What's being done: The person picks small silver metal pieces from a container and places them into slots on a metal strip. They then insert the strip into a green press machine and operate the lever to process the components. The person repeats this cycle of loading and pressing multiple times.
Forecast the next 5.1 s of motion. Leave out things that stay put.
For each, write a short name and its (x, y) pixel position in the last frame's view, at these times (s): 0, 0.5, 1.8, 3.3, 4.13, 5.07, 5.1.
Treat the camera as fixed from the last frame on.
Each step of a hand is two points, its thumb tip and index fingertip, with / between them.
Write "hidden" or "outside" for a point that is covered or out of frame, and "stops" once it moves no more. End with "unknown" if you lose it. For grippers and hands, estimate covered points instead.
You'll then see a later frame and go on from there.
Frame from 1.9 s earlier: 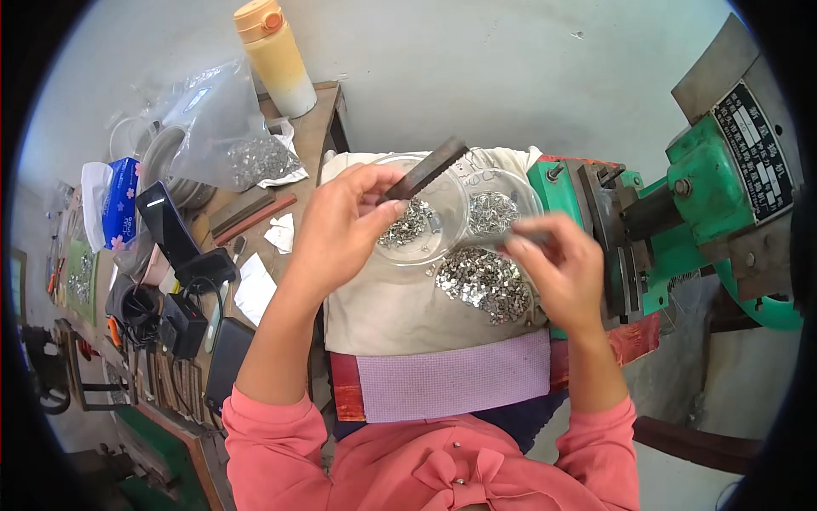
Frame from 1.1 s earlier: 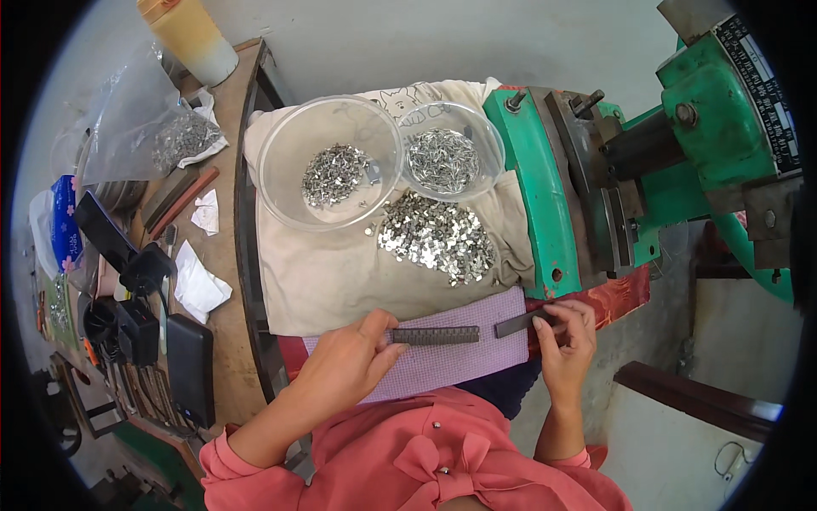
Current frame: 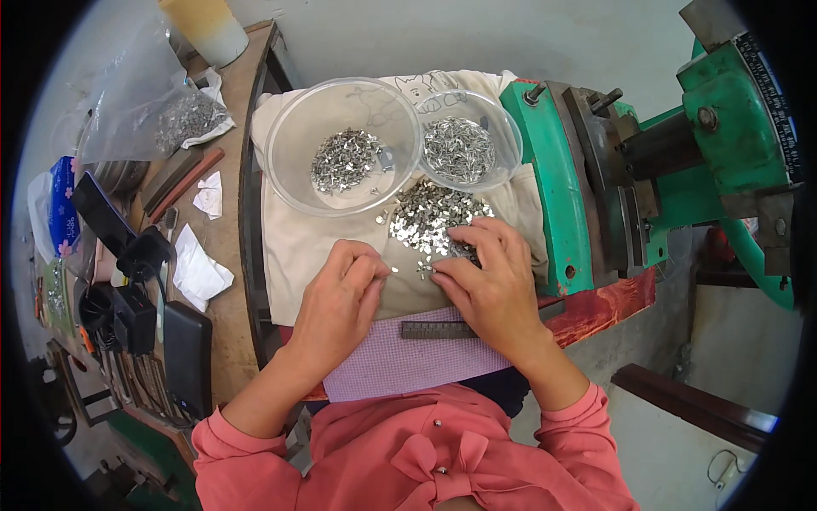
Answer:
left hand: (377, 286)/(380, 274) (392, 279)/(393, 266) (383, 287)/(381, 273) (402, 350)/(400, 326) (413, 342)/(413, 329) stops
right hand: (445, 277)/(447, 267) (437, 283)/(437, 274) (424, 290)/(430, 282) (427, 338)/(431, 331) (426, 279)/(432, 270) (449, 304)/(448, 290) (446, 296)/(443, 282)

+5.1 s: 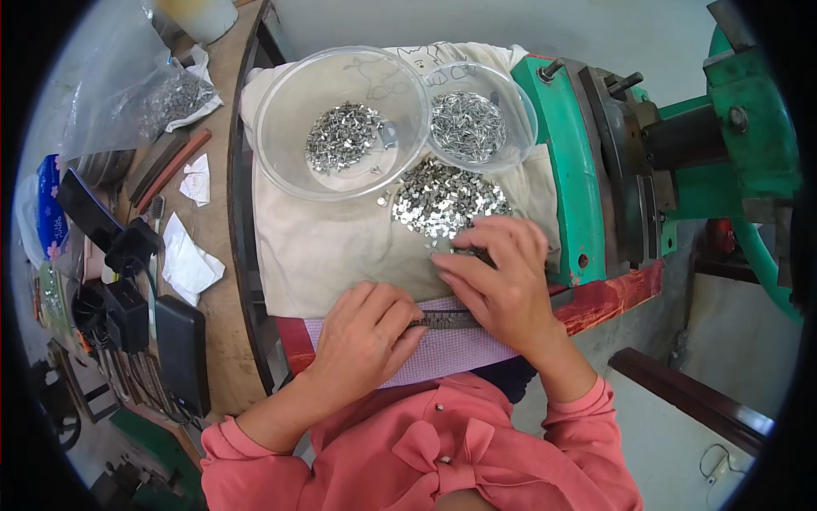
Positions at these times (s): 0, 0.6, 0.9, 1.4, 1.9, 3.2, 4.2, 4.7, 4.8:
left hand: (415, 332)/(411, 319) (421, 327)/(418, 319) (420, 328)/(420, 320) (406, 289)/(407, 281) (407, 285)/(407, 274) (428, 329)/(425, 319) (416, 329)/(418, 321) (389, 292)/(391, 285) (384, 285)/(386, 277)
right hand: (451, 282)/(449, 268) (457, 292)/(461, 283) (469, 330)/(472, 321) (442, 264)/(445, 254) (440, 332)/(444, 325) (446, 254)/(448, 245) (466, 334)/(467, 323) (448, 332)/(447, 322) (445, 332)/(441, 323)

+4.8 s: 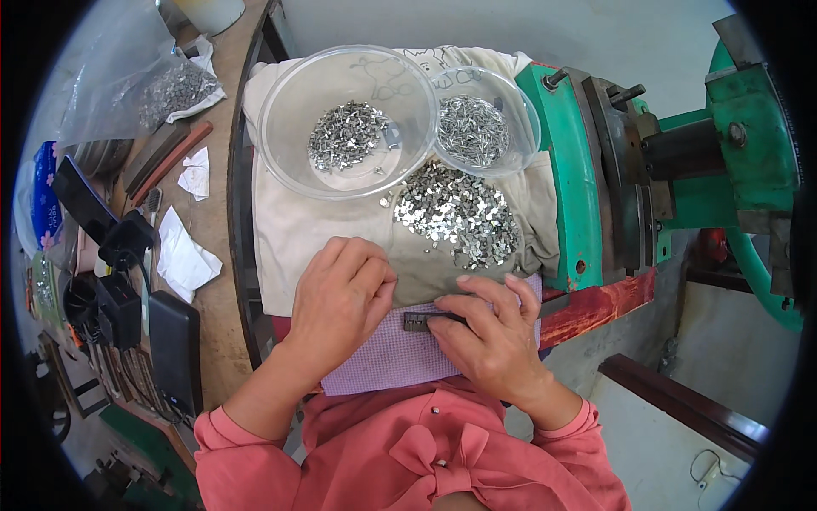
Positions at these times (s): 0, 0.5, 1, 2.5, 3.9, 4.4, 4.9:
left hand: (382, 287)/(386, 279) (384, 286)/(390, 275) (419, 330)/(418, 319) (419, 258)/(414, 251) (397, 285)/(396, 276) (422, 329)/(422, 323) (430, 333)/(431, 318)
right hand: (443, 335)/(439, 326) (453, 286)/(454, 280) (440, 281)/(439, 273) (445, 273)/(447, 269) (468, 327)/(476, 323) (483, 328)/(489, 323) (465, 279)/(472, 270)

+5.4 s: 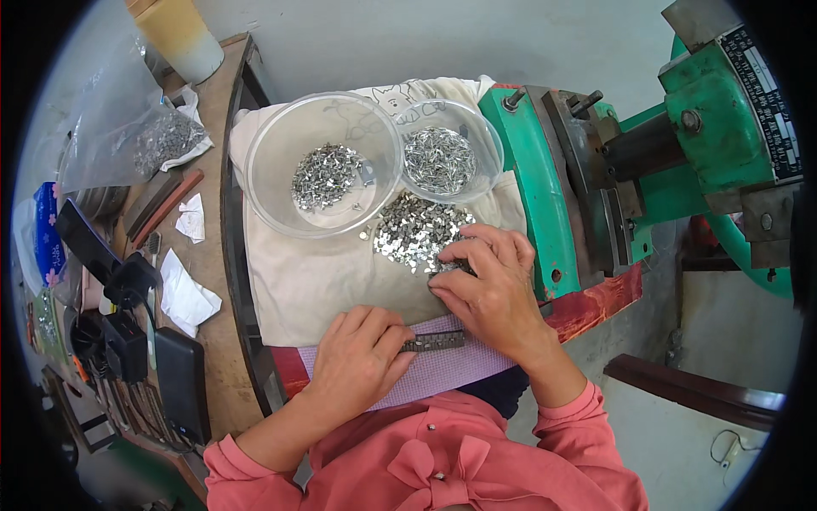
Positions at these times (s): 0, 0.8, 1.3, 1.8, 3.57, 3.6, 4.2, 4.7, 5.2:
slotted dark metal strip: (433, 341) (437, 341) (437, 341) (439, 341) (421, 339) (420, 339) (426, 338) (428, 339) (415, 340)
left hand: (409, 359)/(409, 338) (422, 354)/(420, 344) (422, 350)/(418, 342) (429, 356)/(427, 337) (415, 355)/(409, 335) (415, 355)/(409, 335) (418, 353)/(416, 335) (411, 352)/(409, 341) (406, 356)/(404, 336)
right hand: (441, 294)/(442, 285) (453, 339)/(462, 332) (450, 322)/(454, 311) (429, 287)/(429, 278) (451, 306)/(452, 295) (450, 301)/(451, 290) (444, 292)/(446, 284) (456, 348)/(457, 337) (440, 349)/(440, 339)

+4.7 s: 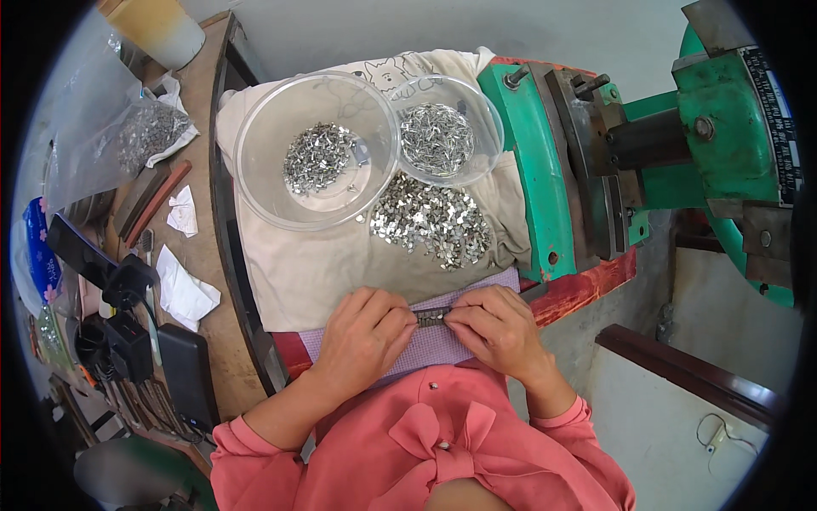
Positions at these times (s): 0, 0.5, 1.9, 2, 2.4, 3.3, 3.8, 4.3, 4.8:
slotted dark metal strip: (426, 318) (414, 320) (422, 317) (424, 316) (423, 317) (402, 303) stops
left hand: (409, 330)/(408, 320) (405, 333)/(403, 315) (400, 328)/(399, 315) (401, 327)/(401, 316) (405, 327)/(404, 319) (368, 323)/(369, 303) (371, 320)/(365, 289) (366, 314)/(361, 286) (378, 324)/(375, 301)
right hand: (453, 325)/(455, 315) (439, 326)/(438, 317) (452, 322)/(456, 310) (452, 324)/(456, 312) (444, 323)/(446, 314) (440, 315)/(439, 293) (445, 173)/(446, 148) (419, 142)/(422, 136) (422, 147)/(421, 140)

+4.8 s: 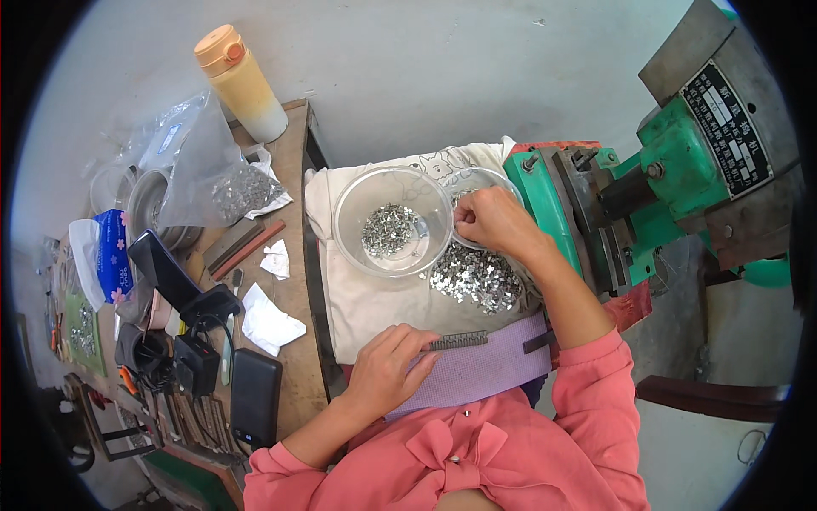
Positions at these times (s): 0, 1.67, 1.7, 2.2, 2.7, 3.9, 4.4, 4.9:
slotted dark metal strip: (451, 341) (452, 341) (452, 341) (452, 341) (452, 341) (462, 343) (475, 339) (452, 342)
pinch of small silver metal pins: (457, 220) (485, 201) (485, 200) (489, 194) (486, 201) hidden hidden hidden
left hand: (433, 357)/(432, 338) (476, 199)/(471, 196) (475, 198)/(470, 196) (487, 191)/(485, 188) (468, 229)/(466, 211) (437, 351)/(440, 341) (464, 347)/(464, 336) (440, 357)/(439, 334)
right hand: (464, 223)/(463, 217) (488, 192)/(474, 190) (489, 191)/(475, 188) (494, 183)/(483, 187) (488, 197)/(485, 203) (481, 326)/(487, 320) (485, 326)/(491, 319) (470, 328)/(476, 322)

